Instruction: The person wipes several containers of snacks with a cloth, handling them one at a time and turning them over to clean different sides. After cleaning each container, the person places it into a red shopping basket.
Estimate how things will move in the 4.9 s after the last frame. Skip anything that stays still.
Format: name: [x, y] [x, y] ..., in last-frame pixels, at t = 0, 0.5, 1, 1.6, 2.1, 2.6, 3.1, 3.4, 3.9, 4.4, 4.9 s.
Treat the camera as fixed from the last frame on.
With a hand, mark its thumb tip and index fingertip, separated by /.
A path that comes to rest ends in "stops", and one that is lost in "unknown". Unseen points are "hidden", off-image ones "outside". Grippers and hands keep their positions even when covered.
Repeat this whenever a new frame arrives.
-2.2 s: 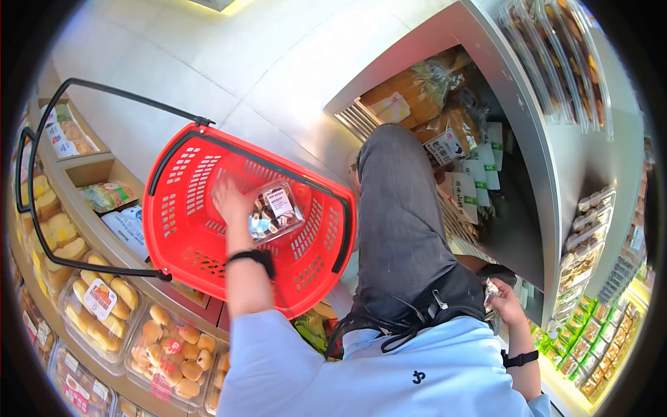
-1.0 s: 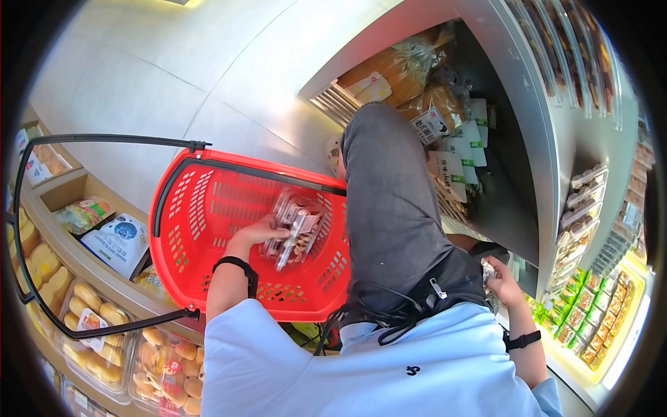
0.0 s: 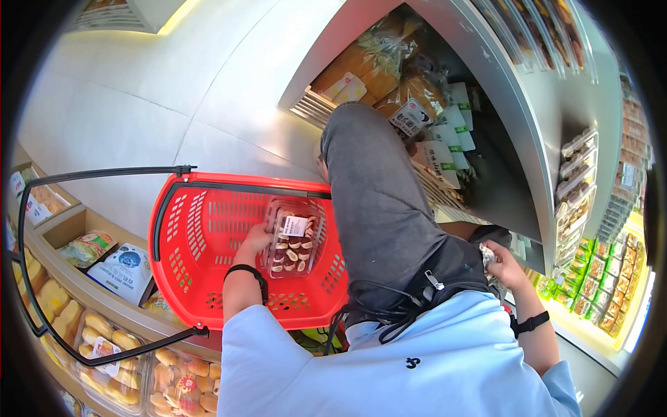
red shopping basket: [248, 251] [248, 251] [248, 251] [248, 251] [248, 251] [248, 251] [213, 238] [198, 232] [185, 226] [156, 206] [156, 206]
white checked cloth: [487, 257] [491, 261] [508, 308] [560, 264] [577, 219] [538, 295] [499, 298] [493, 288] [464, 312] [506, 303] [561, 285]
clear box of stuffed dates: [295, 243] [282, 253] [309, 374] [592, 188] [596, 131] stops
clear box of stuffed dates: [286, 231] [276, 242] [287, 314] [558, 168] [570, 117] [567, 118] [567, 118] [567, 118] [567, 118] [567, 118] hidden
clear box of stuffed dates: [276, 223] [271, 232] [289, 280] [530, 158] [543, 107] [541, 115] [541, 115] [541, 115] [541, 115] [541, 115] hidden
left hand: [277, 237]/[277, 229] [260, 248]/[262, 237] [290, 322]/[283, 281] [572, 143]/[553, 141] [578, 82]/[565, 82] [402, 265]/[388, 241] [316, 281]/[301, 274] [298, 294]/[285, 278] [309, 261]/[283, 252] [464, 252]/[453, 233] [520, 218]/[509, 200]
right hand: [486, 269]/[476, 251] [489, 269]/[480, 254] [516, 324]/[494, 268] [594, 236]/[564, 203] [606, 186]/[588, 162] [547, 289]/[545, 270] [497, 298]/[494, 281] [492, 287]/[490, 272] [467, 311]/[465, 304] [412, 335]/[405, 318] [422, 323]/[420, 308]

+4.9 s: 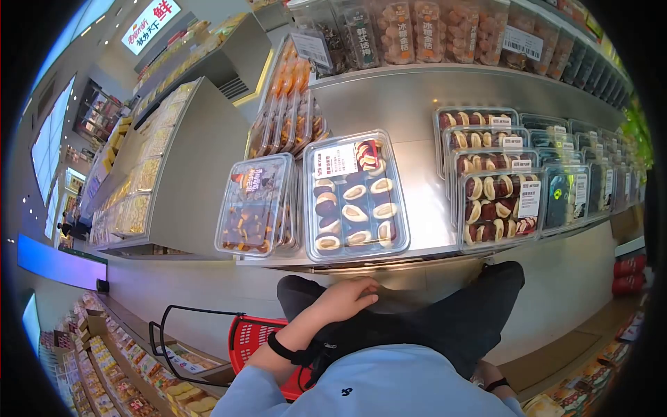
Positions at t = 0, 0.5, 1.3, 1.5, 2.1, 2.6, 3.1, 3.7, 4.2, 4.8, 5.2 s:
white checked cloth: [532, 294] [530, 205] [313, 161] [309, 158] [311, 162] [373, 134] [391, 166] [316, 181] [344, 130] [314, 250] [331, 225]
left hand: [376, 298]/[376, 288] [375, 271]/[355, 251] [363, 262]/[344, 215] [362, 264]/[349, 220] [353, 265]/[353, 209] [346, 258]/[354, 202] [345, 256]/[354, 200] [342, 259]/[354, 205] [352, 255]/[299, 193] [351, 260]/[289, 196] [349, 258]/[311, 207]
right hand: [461, 378]/[467, 365] [545, 208]/[543, 190] [332, 172]/[315, 167] [337, 165]/[314, 157] [330, 183]/[305, 171] [391, 151]/[380, 131] [402, 181]/[400, 177] [337, 197]/[322, 190] [367, 146]/[354, 137] [341, 267]/[325, 258] [362, 226]/[344, 217]

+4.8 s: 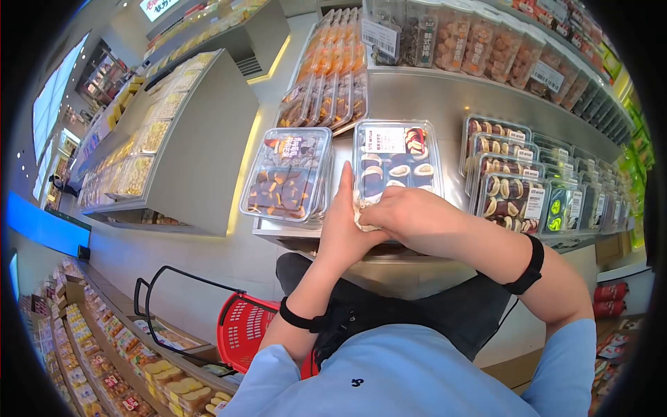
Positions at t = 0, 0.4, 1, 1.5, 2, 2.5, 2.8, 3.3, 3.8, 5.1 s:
white checked cloth: [364, 216] [379, 196] [418, 191] [435, 183] [432, 209] [421, 195] [418, 178] [456, 193] [355, 249] [443, 209]
clear box of stuffed dates: [397, 172] [396, 167] [398, 168] [400, 168] [389, 163] [370, 155] [369, 152] [365, 193] [400, 240] [393, 275]
clear box of stuffed dates: hidden hidden hidden hidden [399, 186] [379, 172] stops
left hand: [392, 231]/[344, 162] [394, 228]/[362, 177] [394, 226]/[367, 179] [394, 221]/[349, 171] [381, 217]/[348, 185] [364, 202]/[325, 181] [344, 196]/[330, 196] [329, 239]/[322, 213] [320, 266]/[344, 241] [322, 274]/[356, 257]
right hand: [387, 234]/[373, 224] [408, 201]/[392, 190] [447, 202]/[439, 197] [455, 198]/[447, 188] [434, 209]/[428, 196] [422, 198]/[416, 187] [431, 190]/[429, 182] [467, 212]/[473, 202] [376, 284]/[369, 272] [449, 260]/[447, 233]

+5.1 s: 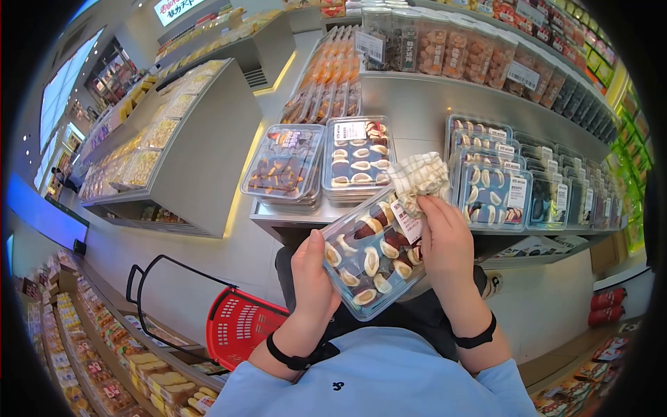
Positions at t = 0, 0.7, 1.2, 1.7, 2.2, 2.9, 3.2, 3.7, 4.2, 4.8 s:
white checked cloth: [419, 177] [411, 202] [457, 176] [364, 231] [397, 185] [410, 170] [331, 263] [347, 278] [437, 194] [424, 137]
clear box of stuffed dates: [377, 248] [350, 218] [391, 216] [360, 231] [358, 256] [362, 244] [364, 206] [354, 200] [338, 207] [359, 229]
left hand: [309, 231]/[341, 223] [269, 210]/[304, 199] [318, 219]/[295, 200] [271, 236]/[342, 213] [323, 243]/[340, 213] [312, 231]/[327, 215] [291, 214]/[309, 200] [280, 218]/[305, 200] [268, 225]/[282, 205] [283, 227]/[300, 208]
right hand: [428, 226]/[424, 198] [439, 227]/[429, 216] [484, 219]/[441, 191] [343, 300]/[347, 249] [378, 243]/[399, 204] [402, 225]/[415, 189] [354, 321]/[348, 279] [365, 302]/[370, 284] [426, 222]/[434, 205] [417, 175]/[409, 155]

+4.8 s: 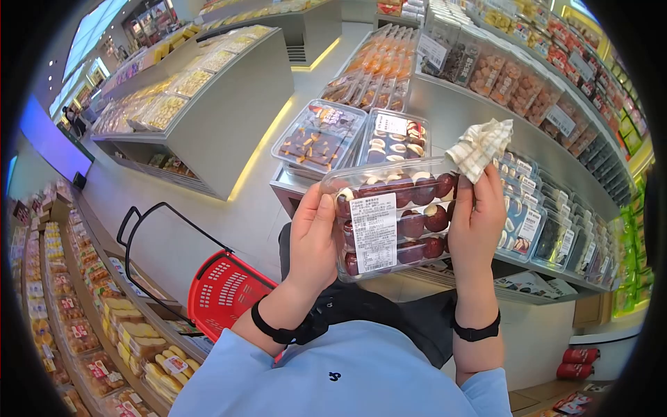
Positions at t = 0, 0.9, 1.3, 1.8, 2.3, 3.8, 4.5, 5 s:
white checked cloth: [479, 147] [427, 248] [424, 255] [444, 236] [432, 236] [435, 151] [389, 232] [367, 216]
clear box of stuffed dates: [394, 217] [283, 112] [320, 128] stops
clear box of stuffed dates: [396, 141] [396, 141] [396, 141] [396, 141] [412, 159] [404, 219] [388, 185] [405, 191]
left hand: [325, 195]/[346, 181] [215, 138]/[221, 130] [328, 162]/[329, 159] [379, 202]/[372, 190] [372, 180]/[368, 181] [334, 203]/[363, 198] [308, 193]/[340, 177] [321, 192]/[359, 180]
right hand: [464, 179]/[462, 159] [441, 243]/[438, 237] [432, 254]/[430, 250] [456, 213]/[449, 208] [421, 202]/[422, 201] [444, 190]/[438, 168] [405, 270]/[400, 255] [377, 269]/[367, 250]

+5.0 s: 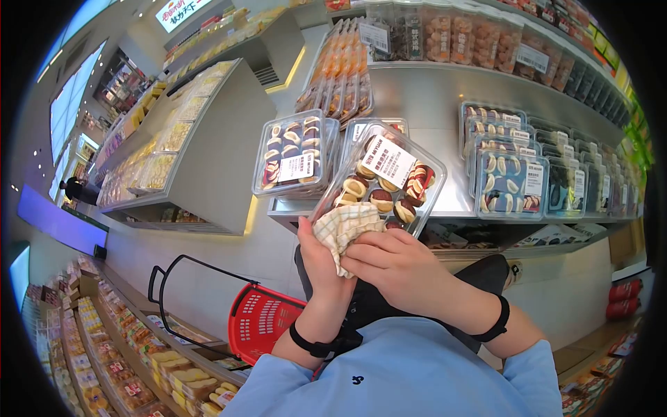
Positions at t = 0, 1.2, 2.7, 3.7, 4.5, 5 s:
white checked cloth: [345, 229] [418, 172] [447, 223] [426, 201] [397, 177] [373, 195]
clear box of stuffed dates: [377, 193] [373, 208] [373, 195] [379, 218] [385, 235] [387, 222]
left hand: [301, 217]/[333, 194] [296, 221]/[329, 199] [271, 220]/[313, 192] [354, 235]/[362, 203] [384, 259]/[374, 211] [353, 232]/[353, 206]
right hand: [369, 277]/[352, 263] [425, 232]/[413, 206] [464, 218]/[444, 192] [416, 255]/[424, 212] [396, 217]/[399, 198] [377, 253]/[377, 218]

